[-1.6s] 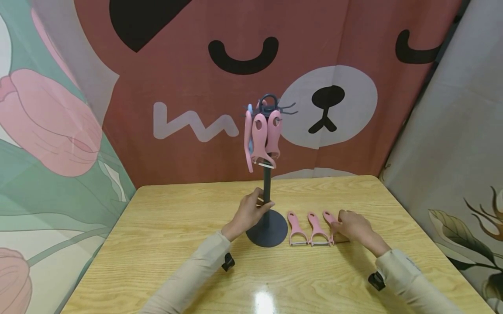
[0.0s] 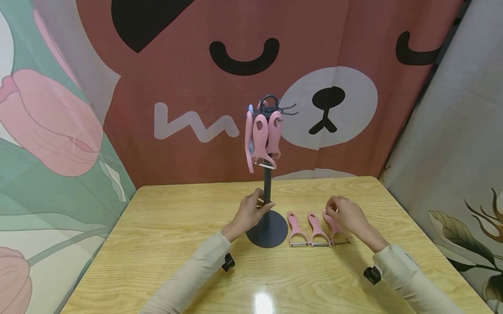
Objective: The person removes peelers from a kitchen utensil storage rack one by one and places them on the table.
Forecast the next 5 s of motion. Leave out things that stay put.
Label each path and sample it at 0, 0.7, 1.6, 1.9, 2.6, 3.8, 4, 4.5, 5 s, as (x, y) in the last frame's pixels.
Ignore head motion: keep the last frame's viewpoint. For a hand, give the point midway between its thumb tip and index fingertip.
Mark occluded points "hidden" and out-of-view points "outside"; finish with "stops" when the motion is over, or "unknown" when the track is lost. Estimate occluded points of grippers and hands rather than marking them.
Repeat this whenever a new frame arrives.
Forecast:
right hand: (329, 210) (324, 205) (315, 199) (311, 196) (305, 188) (300, 170) (298, 168) (294, 157) (290, 152)

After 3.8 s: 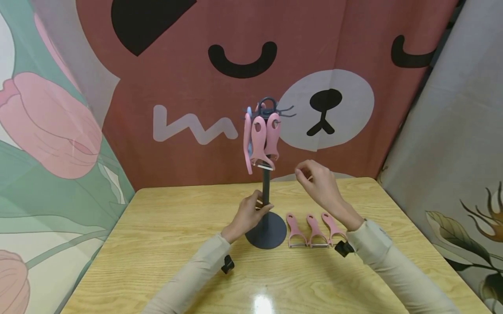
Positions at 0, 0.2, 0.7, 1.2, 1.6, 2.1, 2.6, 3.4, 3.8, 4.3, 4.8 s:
pink peeler: (273, 139) (273, 139) (273, 139) (273, 139) (273, 139) (277, 138) (277, 139) (280, 139) stops
right hand: (298, 171) (296, 169) (292, 158) (288, 153) (282, 150) (279, 148) (278, 144) (282, 143) (283, 141) (285, 138) (286, 138)

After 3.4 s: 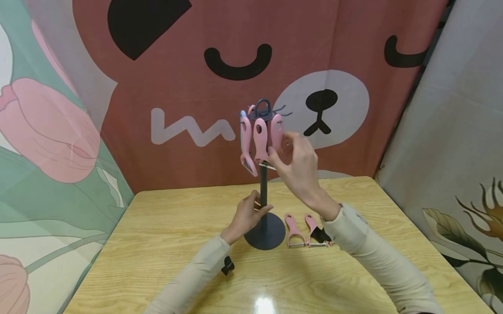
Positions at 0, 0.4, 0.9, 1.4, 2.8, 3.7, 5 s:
pink peeler: (277, 140) (277, 139) (278, 137) (279, 137) (286, 138) (287, 141) (293, 149)
right hand: (278, 143) (278, 142) (280, 139) (281, 138) (287, 140) (289, 142) (294, 150)

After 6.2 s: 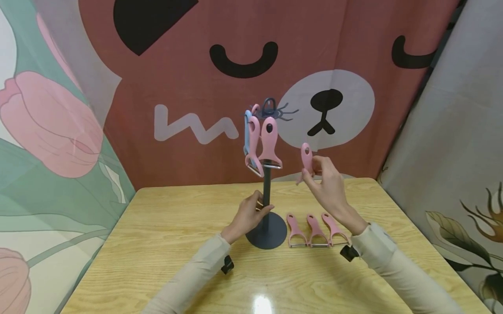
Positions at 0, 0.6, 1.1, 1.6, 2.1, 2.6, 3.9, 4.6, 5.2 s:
pink peeler: (307, 165) (310, 168) (313, 170) (316, 174) (321, 179) (324, 183) (329, 191) (331, 194) (333, 198)
right hand: (309, 166) (312, 169) (314, 171) (318, 175) (323, 179) (326, 183) (332, 192) (334, 195) (336, 198)

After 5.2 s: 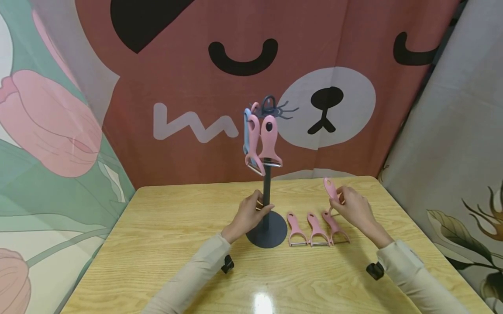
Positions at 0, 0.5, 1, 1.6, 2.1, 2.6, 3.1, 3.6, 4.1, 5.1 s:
pink peeler: (333, 197) (336, 201) (340, 205) (347, 209) (349, 212) (352, 215) (354, 219) (354, 223) (355, 224) (355, 228)
right hand: (336, 197) (339, 200) (343, 206) (350, 213) (353, 215) (354, 218) (355, 221) (356, 225) (358, 226) (348, 213)

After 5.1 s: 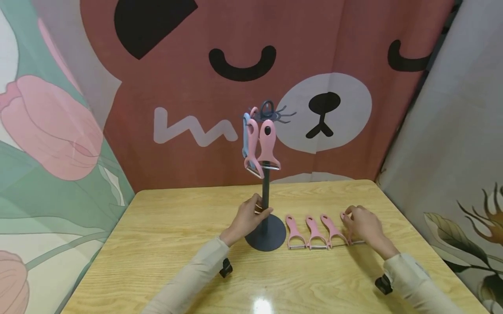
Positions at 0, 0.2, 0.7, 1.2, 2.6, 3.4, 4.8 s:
left hand: (271, 209) (272, 209) (271, 209) (267, 213) (259, 218) (258, 217) (248, 188)
right hand: (346, 216) (344, 214) (334, 207) (326, 202) (288, 193) (268, 200) (263, 198)

